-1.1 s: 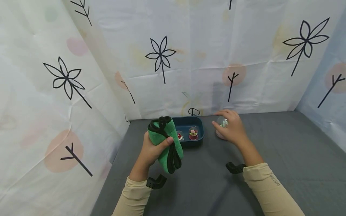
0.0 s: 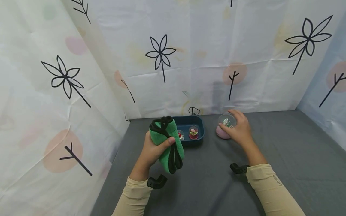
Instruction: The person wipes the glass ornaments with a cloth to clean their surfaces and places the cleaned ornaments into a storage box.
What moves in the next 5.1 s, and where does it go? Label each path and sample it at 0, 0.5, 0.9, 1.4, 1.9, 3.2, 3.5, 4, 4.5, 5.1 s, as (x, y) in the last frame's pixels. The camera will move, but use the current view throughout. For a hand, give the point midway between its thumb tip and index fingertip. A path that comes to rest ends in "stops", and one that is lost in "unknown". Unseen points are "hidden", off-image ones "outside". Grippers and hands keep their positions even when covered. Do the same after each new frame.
snow globe with pink base: (226, 127) (226, 127) (226, 127) (226, 127) (226, 127) (226, 127) (226, 126) (224, 122) (229, 115) (224, 114)
right hand: (224, 118) (225, 119) (226, 121) (226, 123) (227, 127) (226, 131) (225, 131) (225, 127) (229, 121) (226, 118)

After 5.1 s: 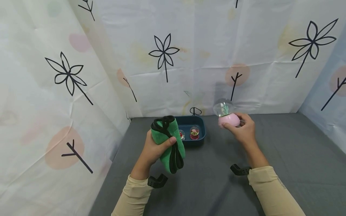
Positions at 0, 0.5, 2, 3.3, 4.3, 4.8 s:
green cloth with black trim: (169, 143) (168, 143) (167, 145) (173, 146) (174, 149) (177, 150)
snow globe with pink base: (227, 115) (219, 114) (192, 139) (191, 139) (193, 138) (195, 142)
left hand: (173, 134) (172, 134) (170, 135) (184, 138) (186, 139) (187, 138)
right hand: (228, 119) (221, 120) (196, 145) (195, 146) (198, 137) (201, 136)

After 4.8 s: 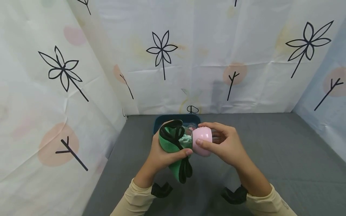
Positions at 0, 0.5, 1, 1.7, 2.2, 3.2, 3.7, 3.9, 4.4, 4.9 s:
left hand: (184, 136) (181, 137) (184, 139) (187, 141) (185, 140) (182, 137) (183, 139) (185, 141) (186, 143) (183, 139)
right hand: (199, 135) (198, 143) (199, 149) (200, 150) (199, 145) (196, 143) (195, 146) (196, 147) (196, 147) (196, 144)

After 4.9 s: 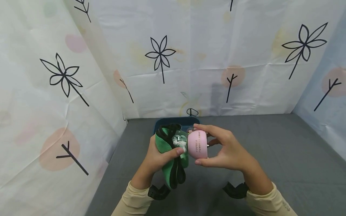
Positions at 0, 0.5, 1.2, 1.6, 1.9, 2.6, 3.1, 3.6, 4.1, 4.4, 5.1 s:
left hand: (181, 141) (177, 138) (181, 142) (183, 145) (184, 148) (182, 146) (180, 145) stops

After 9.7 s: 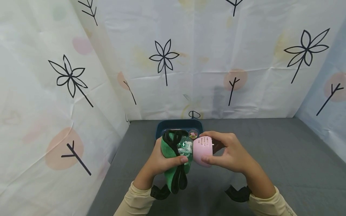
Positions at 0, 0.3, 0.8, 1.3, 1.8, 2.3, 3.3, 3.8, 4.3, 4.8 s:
green cloth with black trim: (175, 159) (175, 159) (175, 160) (175, 159) (175, 159) (175, 159) (172, 156) stops
snow globe with pink base: (194, 149) (194, 149) (194, 149) (194, 149) (194, 149) (194, 149) (191, 145) stops
left hand: (187, 148) (187, 148) (187, 148) (187, 148) (188, 148) (188, 148) (183, 144) (180, 140) (180, 139) (182, 143)

